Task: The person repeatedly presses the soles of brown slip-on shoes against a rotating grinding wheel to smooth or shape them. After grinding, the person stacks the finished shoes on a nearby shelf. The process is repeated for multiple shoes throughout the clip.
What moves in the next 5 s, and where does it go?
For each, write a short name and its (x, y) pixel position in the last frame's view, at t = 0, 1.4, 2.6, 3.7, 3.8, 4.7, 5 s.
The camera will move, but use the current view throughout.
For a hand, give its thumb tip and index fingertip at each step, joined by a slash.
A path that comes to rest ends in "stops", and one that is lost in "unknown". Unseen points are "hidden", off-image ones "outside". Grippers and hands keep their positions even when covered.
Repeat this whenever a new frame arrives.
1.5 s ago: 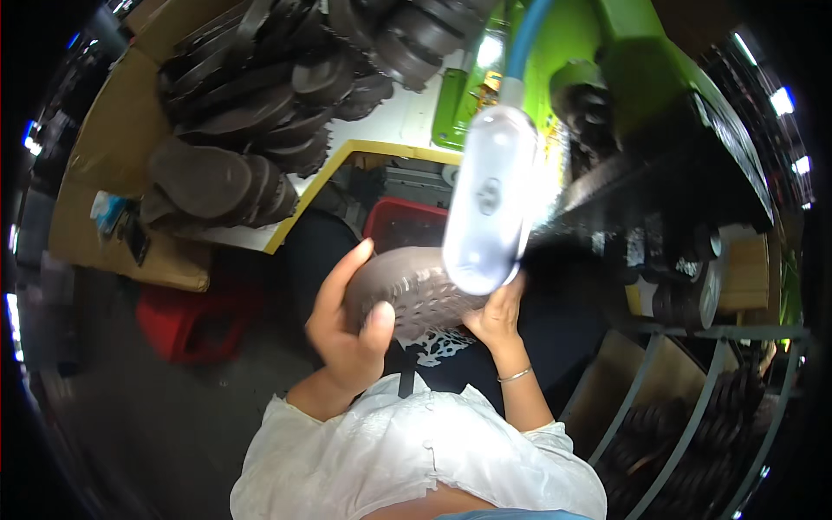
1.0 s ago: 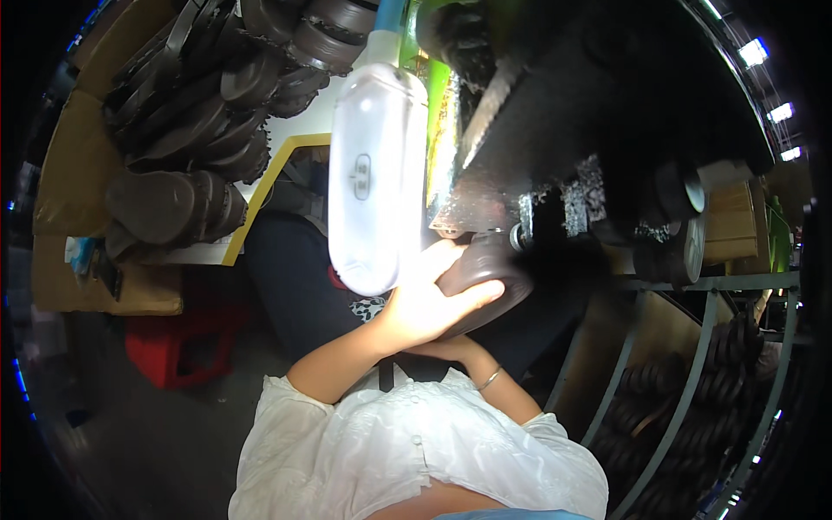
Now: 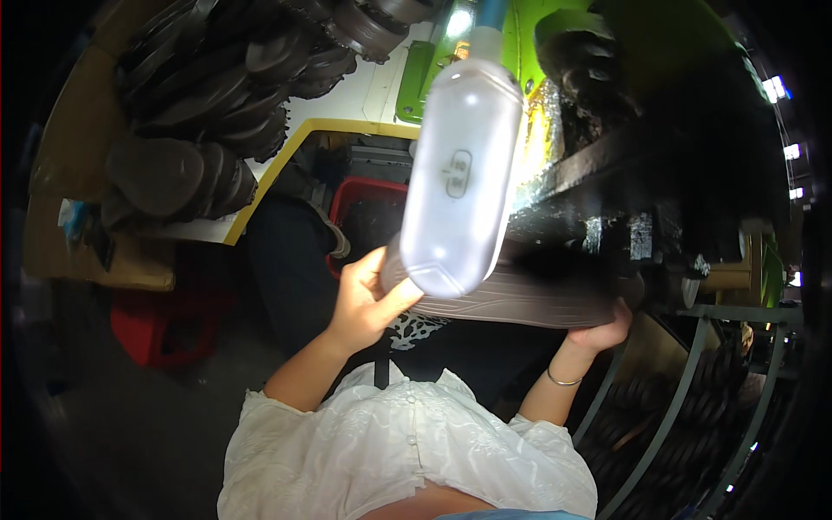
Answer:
brown slipper sole: (501, 289) (454, 297) (506, 276) (398, 289) (416, 298) (430, 265) (397, 260)
left hand: (421, 282)/(420, 251) (450, 303)/(446, 276) (405, 275)/(408, 256) (313, 304)/(313, 289) (350, 327)/(349, 313) (332, 248)/(332, 211) (392, 274)/(339, 216)
right hand: (619, 304)/(619, 267) (456, 261)/(460, 234) (644, 270)/(632, 231) (489, 280)/(505, 224) (491, 275)/(504, 214) (493, 286)/(497, 259) (458, 287)/(463, 262)

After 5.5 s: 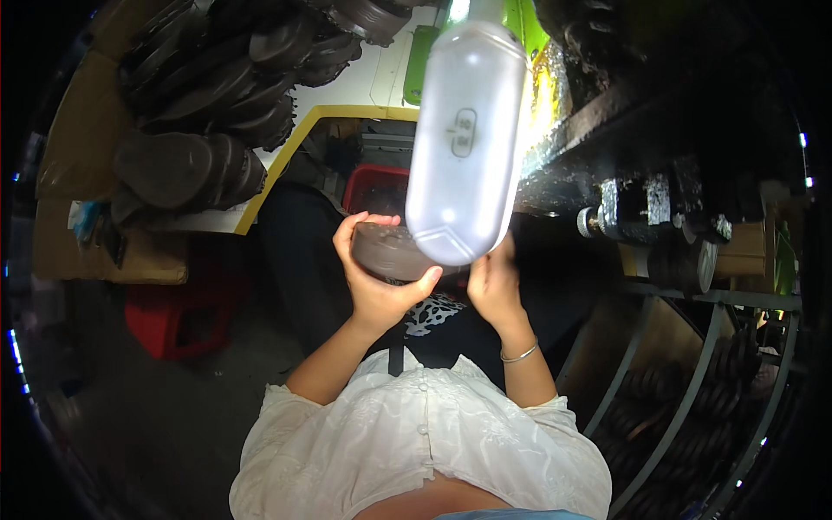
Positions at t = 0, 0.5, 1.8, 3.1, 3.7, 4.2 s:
brown slipper sole: (406, 255) (522, 270) (465, 271) hidden hidden hidden
brown slipper sole: (164, 168) (164, 168) (164, 168) (153, 168) (412, 227) (496, 290)
left hand: (435, 271)/(369, 213) (456, 277)/(445, 234) (354, 288)/(355, 263) (230, 183)/(198, 158) (463, 353)/(477, 323) (507, 304)/(503, 251)
right hand: (480, 244)/(482, 241) (625, 282)/(629, 261) (582, 256)/(578, 228) (661, 237)/(678, 233) (447, 270)/(436, 256) (442, 332)/(440, 304)

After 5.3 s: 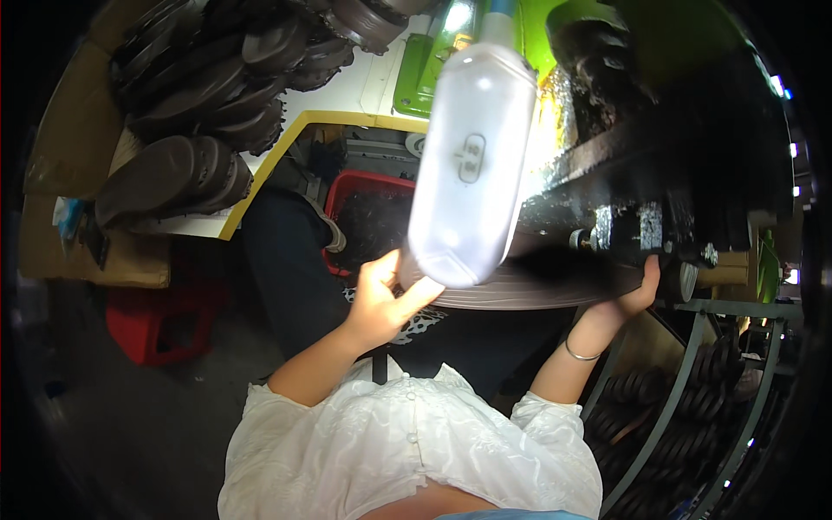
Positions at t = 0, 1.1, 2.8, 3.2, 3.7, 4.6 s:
brown slipper sole: (523, 279) (389, 283) (498, 276) (491, 272) (400, 273) (532, 273)
left hand: (440, 282)/(440, 258) (276, 299)/(285, 274) (405, 277)/(405, 257) (381, 280)/(384, 260) (275, 281)/(276, 251) (434, 277)/(440, 260)
right hand: (651, 258)/(639, 233) (505, 269)/(483, 232) (619, 274)/(614, 244) (611, 257)/(609, 216) (517, 273)/(513, 231) (632, 281)/(610, 238)

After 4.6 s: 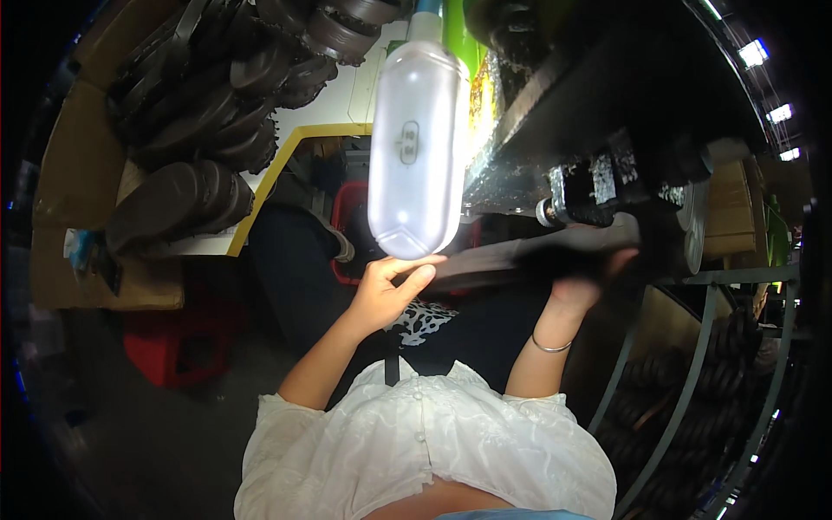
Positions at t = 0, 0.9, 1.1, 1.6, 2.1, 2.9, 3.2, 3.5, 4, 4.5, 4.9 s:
brown slipper sole: (523, 257) (563, 271) (529, 265) (446, 274) (437, 267) (706, 210) (702, 232) stops
brown slipper sole: (152, 204) (152, 204) (152, 204) (152, 204) (152, 204) (152, 204) (152, 203) (148, 215) (345, 222) (457, 291) (473, 278)
left hand: (433, 274)/(437, 257) (453, 318)/(453, 276) (483, 304)/(472, 260) (446, 282)/(442, 252) (416, 234)/(427, 228) (396, 257)/(397, 249) (249, 179)/(207, 158) (208, 209)/(180, 190) (411, 316)/(411, 307) (462, 288)/(449, 244) (494, 262)/(485, 234)
right hand: (632, 255)/(605, 215) (630, 280)/(624, 252) (559, 251)/(575, 232) (481, 250)/(476, 248) (455, 306)/(466, 287) (698, 232)/(697, 226) (702, 274)/(716, 279) (640, 230)/(648, 222) (451, 260)/(431, 248) (426, 344)/(421, 322) (393, 350)/(386, 328)

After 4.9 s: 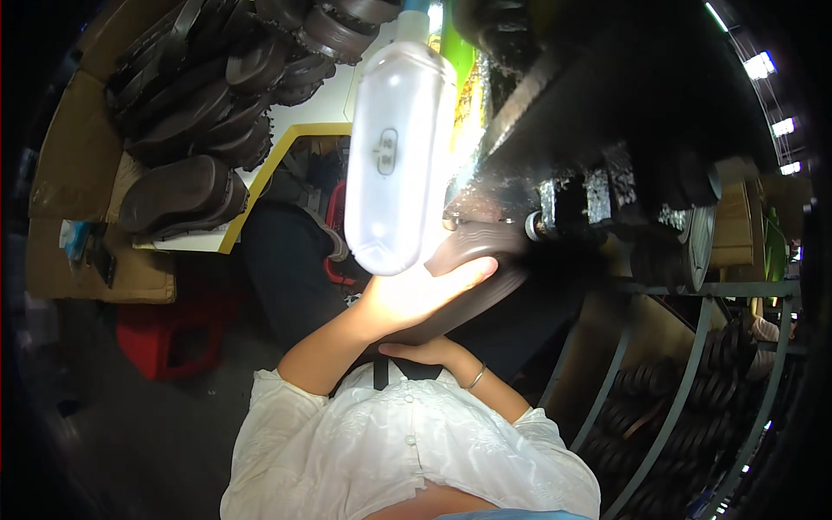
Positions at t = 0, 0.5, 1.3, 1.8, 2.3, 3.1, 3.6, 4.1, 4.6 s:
brown slipper sole: (465, 283) (486, 289) (503, 276) (519, 266) (446, 287) (476, 283) (500, 271) (428, 272) (387, 287)
left hand: (487, 269)/(478, 240) (456, 280)/(453, 262) (479, 266)/(470, 245) (457, 283)/(451, 259) (457, 307)/(439, 279) (448, 267)/(439, 246) (405, 275)/(401, 245) (330, 281)/(329, 260) (284, 311)/(291, 290)
right hand: (383, 352)/(377, 329) (524, 335)/(526, 306) (530, 321)/(530, 290) (609, 289)/(624, 257) (479, 248)/(465, 254) (517, 341)/(515, 325) (623, 278)/(618, 245) (566, 275)/(570, 232) (503, 269)/(503, 223)

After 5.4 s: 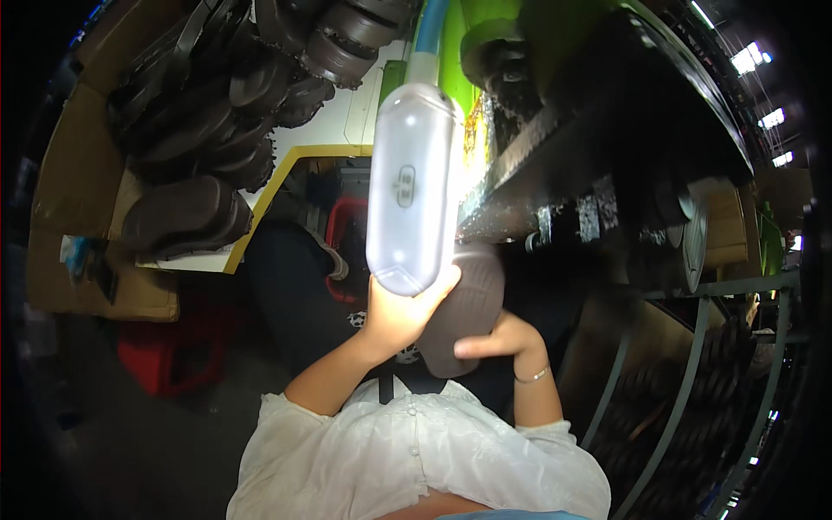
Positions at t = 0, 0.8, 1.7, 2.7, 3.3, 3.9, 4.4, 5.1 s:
brown slipper sole: (462, 312) (507, 281) (385, 292) (496, 284) hidden hidden hidden hidden
brown slipper sole: (174, 212) (174, 212) (174, 212) (174, 212) (174, 212) (163, 221) (395, 323) (464, 295)
left hand: (453, 269)/(449, 251) (411, 292)/(408, 278) (267, 301)/(272, 283) (449, 360)/(444, 341) (426, 331)/(426, 312) (249, 221)/(222, 213) (404, 366)/(349, 310) (488, 300)/(474, 266)
right hand: (463, 350)/(449, 310) (640, 252)/(629, 221) (505, 281)/(504, 237) (497, 286)/(565, 217) (563, 80)/(580, 85) (494, 221)/(502, 207) (430, 291)/(473, 251) (427, 355)/(420, 326)

